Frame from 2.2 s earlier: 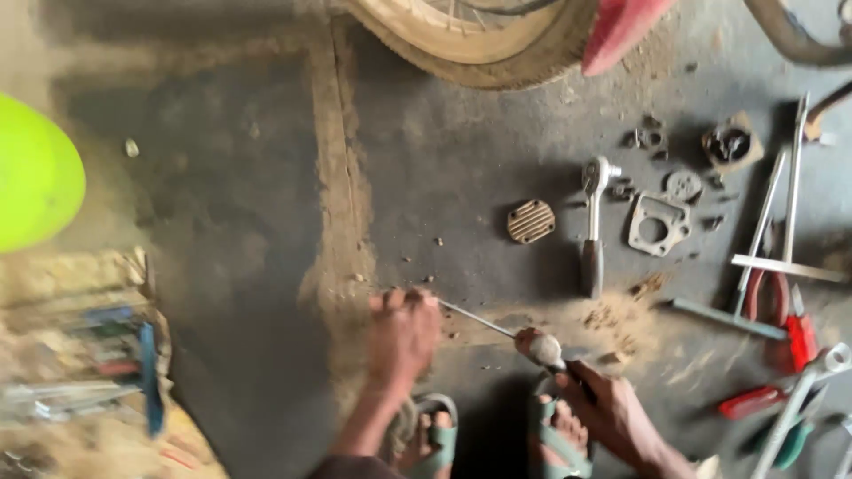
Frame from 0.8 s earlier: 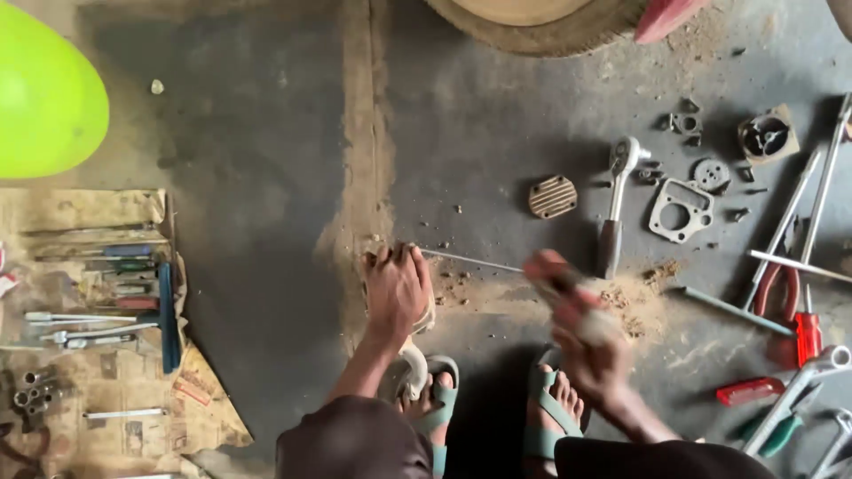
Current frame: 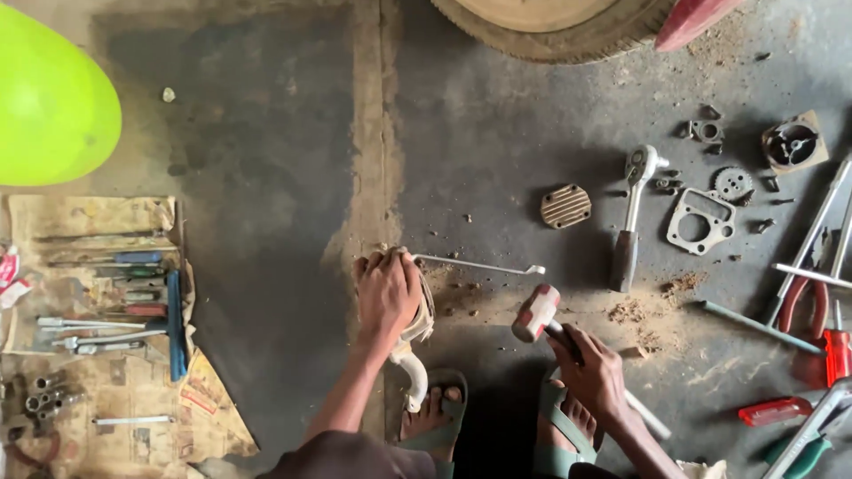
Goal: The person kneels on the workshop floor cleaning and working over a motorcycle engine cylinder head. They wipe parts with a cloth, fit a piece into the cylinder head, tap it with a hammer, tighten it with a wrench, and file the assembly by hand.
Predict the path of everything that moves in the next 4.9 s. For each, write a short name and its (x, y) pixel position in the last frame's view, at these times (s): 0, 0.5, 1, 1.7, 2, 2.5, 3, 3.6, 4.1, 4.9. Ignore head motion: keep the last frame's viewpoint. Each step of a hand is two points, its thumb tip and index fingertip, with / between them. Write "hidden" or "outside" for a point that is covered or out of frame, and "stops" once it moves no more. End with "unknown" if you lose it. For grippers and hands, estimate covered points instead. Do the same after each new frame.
finned metal cylinder head with intake pipe: (403, 301) (408, 290) (400, 300) (356, 304) (355, 303) (362, 295) (374, 297) (379, 296) (395, 280) (406, 312)
long silver ring wrench: (477, 263) (477, 263) (457, 270) (402, 251) (388, 251) (387, 255) (397, 270) (467, 212) (447, 361) (486, 375)
red-headed hammer with metal handle: (537, 314) (563, 307) (564, 300) stops
left hand: (408, 259)/(406, 261) (441, 291)/(377, 243) (421, 306)/(376, 250) (340, 280)/(331, 254) (335, 272)/(333, 253) (342, 271)/(329, 256) (358, 273)/(335, 247) (369, 275)/(342, 249) (380, 256)/(331, 259) (378, 318)/(388, 328)
right hand: (554, 341)/(563, 324) (576, 327)/(585, 308) (470, 291)/(475, 282) (420, 255)/(422, 253) (408, 256)/(420, 250) (415, 260)/(435, 254) (434, 257)/(448, 250) (495, 216)/(503, 232) (484, 348)/(480, 360) (477, 346)/(484, 364)

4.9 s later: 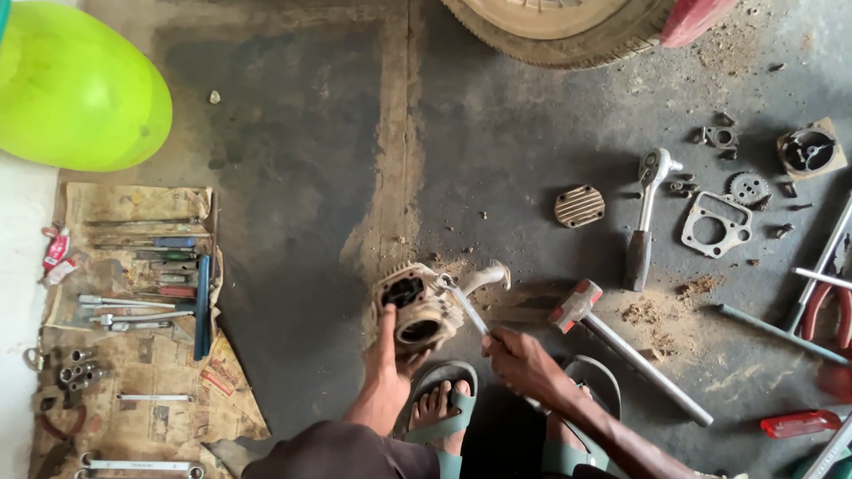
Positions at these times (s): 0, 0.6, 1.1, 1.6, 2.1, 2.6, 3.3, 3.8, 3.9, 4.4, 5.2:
finned metal cylinder head with intake pipe: (417, 306) (430, 303) (422, 297) (418, 298) (419, 302) (427, 294) (429, 280) (426, 284) (421, 280) (416, 274) (421, 288)
long silver ring wrench: (485, 333) (498, 300) (491, 286) (487, 272) (483, 272) (467, 213) stops
red-headed hammer with metal handle: (575, 306) (575, 306) (575, 306) (575, 306) (575, 306) (575, 306) (622, 291) (571, 307) (549, 259) (528, 205) (536, 254)
left hand: (389, 307)/(399, 320) (412, 311)/(427, 322) (397, 310)/(409, 313) (408, 319)/(425, 316) (424, 352)/(416, 354) (456, 339)/(392, 268) (450, 305)/(386, 268) (436, 307)/(382, 270) (438, 308)/(381, 272) (430, 299)/(374, 274) (434, 305)/(375, 278)
right hand: (485, 336)/(491, 355) (510, 323)/(507, 287) (523, 315)/(501, 275) (505, 288)/(482, 257) (497, 281)/(478, 256) (573, 321)/(605, 297) (593, 305)/(593, 287) (559, 297)/(548, 266) (559, 286)/(549, 260) (551, 245)/(559, 235) (527, 252)/(523, 229)

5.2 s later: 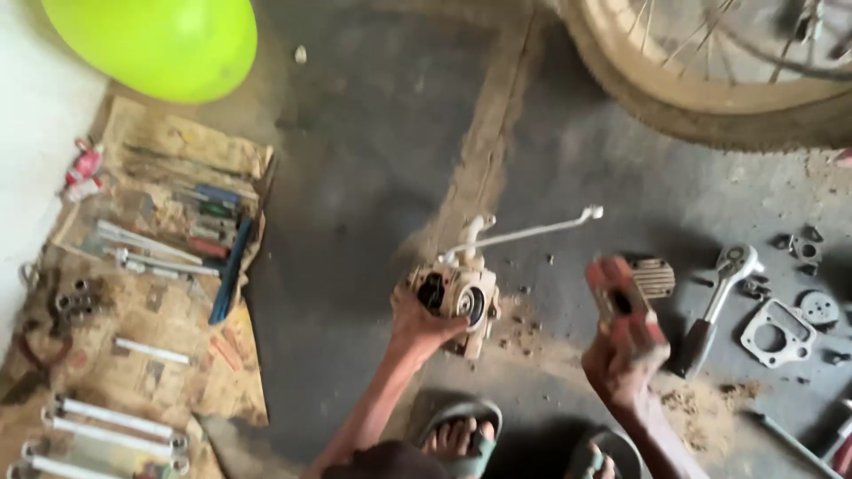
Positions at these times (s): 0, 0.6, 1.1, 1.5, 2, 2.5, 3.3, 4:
finned metal cylinder head with intake pipe: (453, 295) (456, 285) (465, 280) (466, 286) (464, 281) (467, 283) (467, 292) (466, 297)
red-headed hammer with metal handle: (626, 313) (580, 315) (610, 325) (612, 293) (582, 248) (572, 251) (629, 291) (576, 252)
left hand: (469, 319)/(409, 275) (484, 320)/(416, 279) (489, 311)/(471, 252) (489, 308)/(475, 254) (495, 317)/(476, 256) (493, 312)/(472, 257) (496, 312)/(472, 258) (502, 307)/(467, 252)
right hand: (611, 305)/(614, 281) (584, 339)/(595, 341) (605, 353)/(618, 347) (579, 309)/(577, 297) (566, 280)/(563, 276) (555, 286)/(547, 286) (583, 305)/(581, 294) (560, 276)/(552, 268)

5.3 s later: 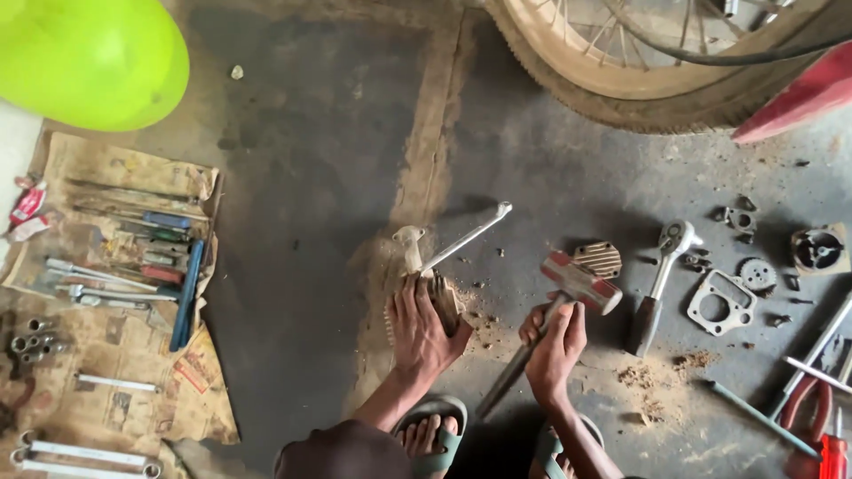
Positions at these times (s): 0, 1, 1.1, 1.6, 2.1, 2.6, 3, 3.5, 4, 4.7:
finned metal cylinder head with intake pipe: (427, 303) (428, 305) (426, 303) (431, 302) (450, 332) (449, 335) (450, 332) (456, 324) (444, 343) (439, 338)
long silver ring wrench: (466, 238) (466, 238) (466, 238) (466, 238) (516, 303) (530, 344) (516, 343) (520, 342) (523, 345) (523, 326)
red-headed hammer with metal handle: (580, 282) (533, 275) (562, 299) (631, 388) stops
left hand: (464, 318)/(421, 275) (466, 319)/(420, 277) (465, 318)/(419, 277) (470, 325)/(404, 286) (470, 372)/(439, 294) (470, 374)/(439, 296) (483, 372)/(434, 288) (479, 356)/(437, 289) (462, 365)/(432, 299) (458, 367)/(427, 298)
right hand: (552, 301)/(540, 294) (526, 304)/(525, 290) (559, 333)/(564, 317) (629, 418)/(648, 408) (517, 316)/(515, 296) (521, 340)/(515, 321) (528, 359)/(502, 315) (545, 371)/(513, 319) (541, 353)/(508, 320) (531, 333)/(508, 308)

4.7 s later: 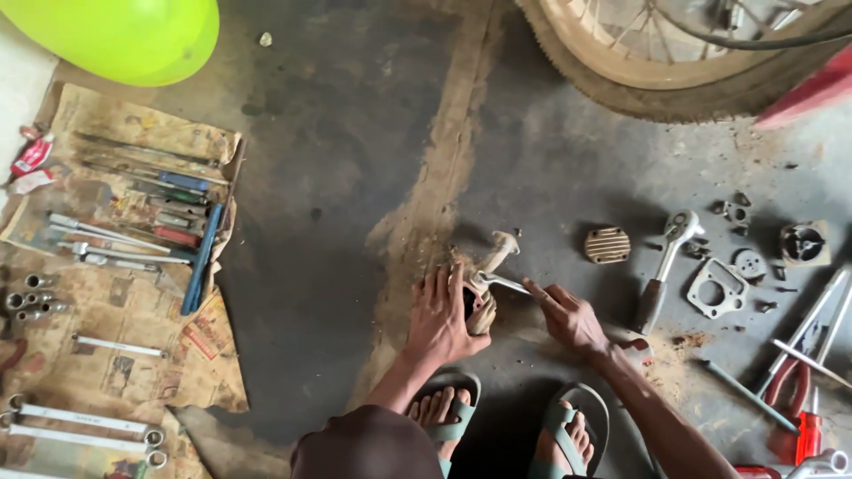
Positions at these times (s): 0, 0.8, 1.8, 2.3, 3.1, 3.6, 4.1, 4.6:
finned metal cylinder head with intake pipe: (466, 301) (476, 291) (448, 284) (447, 284) (434, 280) stops
long silver ring wrench: (541, 295) (575, 290) (620, 316) (597, 309) stops
round metal valve cap: hidden (485, 273) hidden hidden (469, 245) stops
left hand: (483, 330)/(456, 260) (502, 322)/(474, 257) (474, 260)/(471, 242) (484, 253)/(452, 232) (415, 319)/(403, 307) (403, 311)/(411, 323) (415, 317)/(400, 310) (398, 306)/(421, 331)
right hand: (550, 301)/(531, 275) (569, 297)/(572, 295) (614, 330)/(636, 320) (507, 293)/(516, 272) (451, 256)/(449, 239) (454, 263)/(443, 244) (450, 259)/(454, 246) (446, 256)/(452, 244)

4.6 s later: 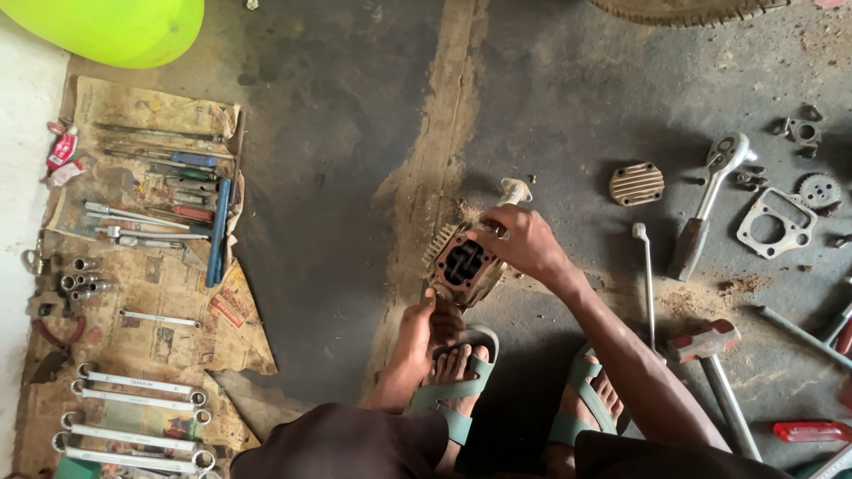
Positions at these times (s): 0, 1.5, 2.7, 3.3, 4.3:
round metal valve cap: (495, 229) (496, 233) (571, 269) stops
round metal valve cap: (438, 303) (436, 306) (435, 310) (538, 322) (576, 301)
left hand: (427, 289)/(453, 313) (430, 287)/(440, 307) (413, 298)/(441, 319) (491, 355)/(499, 343) (431, 241)/(421, 254)
right hand: (474, 236)/(481, 222) (470, 243)/(472, 220) (572, 277)/(580, 255) (519, 345)/(515, 322) (516, 327)/(526, 296)

